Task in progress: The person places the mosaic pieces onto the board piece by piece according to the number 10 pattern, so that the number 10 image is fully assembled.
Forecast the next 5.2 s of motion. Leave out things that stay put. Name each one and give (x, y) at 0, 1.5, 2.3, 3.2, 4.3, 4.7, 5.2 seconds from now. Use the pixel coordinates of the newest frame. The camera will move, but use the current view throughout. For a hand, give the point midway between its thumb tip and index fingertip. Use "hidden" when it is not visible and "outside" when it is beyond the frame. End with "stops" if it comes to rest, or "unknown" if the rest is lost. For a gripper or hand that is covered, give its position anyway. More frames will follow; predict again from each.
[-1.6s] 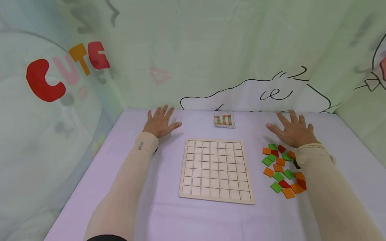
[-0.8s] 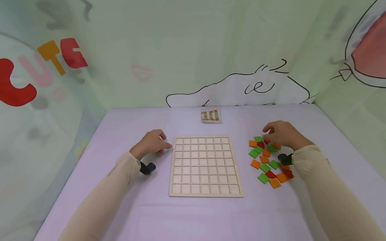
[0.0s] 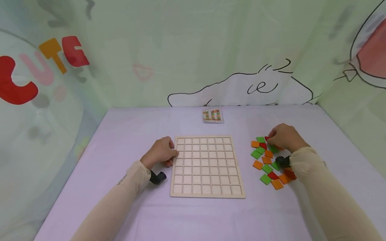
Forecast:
red quarter-circle tile: (267, 139) (232, 141) (223, 146) stops
orange square tile: (255, 144) (255, 144) (255, 144) (255, 144) (254, 144) (254, 145) (245, 143)
right hand: (278, 142) (242, 139) (233, 143) (232, 145) (265, 144) (263, 145) (255, 140)

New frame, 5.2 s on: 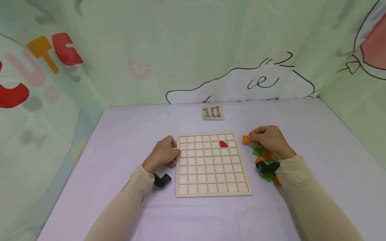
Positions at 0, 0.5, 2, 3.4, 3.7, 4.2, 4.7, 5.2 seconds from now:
orange square tile: (246, 139) (227, 139) (218, 142) stops
right hand: (256, 137) (238, 136) (228, 140) (232, 137) (250, 130) (272, 137) (272, 142) (269, 141)

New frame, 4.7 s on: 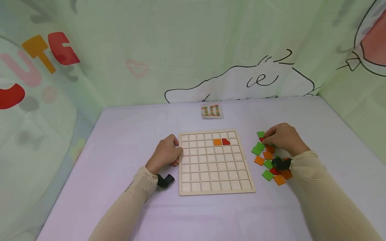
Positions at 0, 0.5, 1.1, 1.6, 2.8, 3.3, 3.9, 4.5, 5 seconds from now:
red quarter-circle tile: (262, 140) (261, 139) (242, 137) (224, 139) (210, 141) stops
right hand: (271, 141) (268, 139) (250, 134) (233, 135) (219, 138) stops

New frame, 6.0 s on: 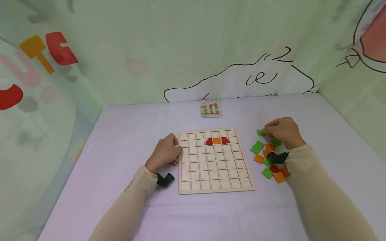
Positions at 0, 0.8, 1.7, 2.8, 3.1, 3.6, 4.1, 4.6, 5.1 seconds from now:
green square tile: (261, 133) (259, 133) (235, 142) (228, 146) stops
right hand: (271, 129) (266, 131) (245, 138) (238, 142) (238, 142) (238, 142) (260, 134) (282, 138) (281, 144)

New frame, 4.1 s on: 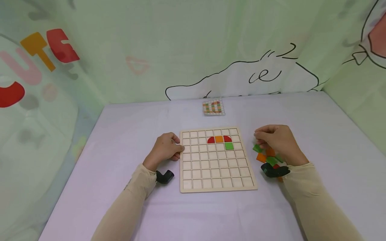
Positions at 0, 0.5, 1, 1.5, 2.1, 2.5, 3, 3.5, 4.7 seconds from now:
green square tile: (277, 140) (277, 140) (275, 141) (274, 141) (261, 136) (240, 136) (221, 141) (216, 145) (213, 147)
right hand: (263, 133) (285, 137) (284, 143) (283, 144) (271, 132) (251, 134) (232, 137) (226, 141) (239, 133)

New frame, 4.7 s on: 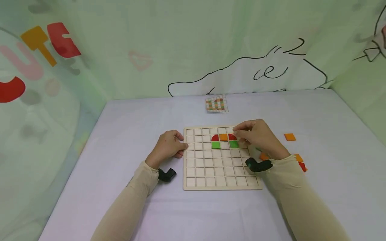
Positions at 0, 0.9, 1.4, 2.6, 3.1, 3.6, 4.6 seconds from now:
orange square tile: hidden (267, 143) (265, 139) (236, 152) stops
right hand: (242, 132) (276, 145) (276, 139) (246, 149) (268, 139) (298, 135) (295, 139)

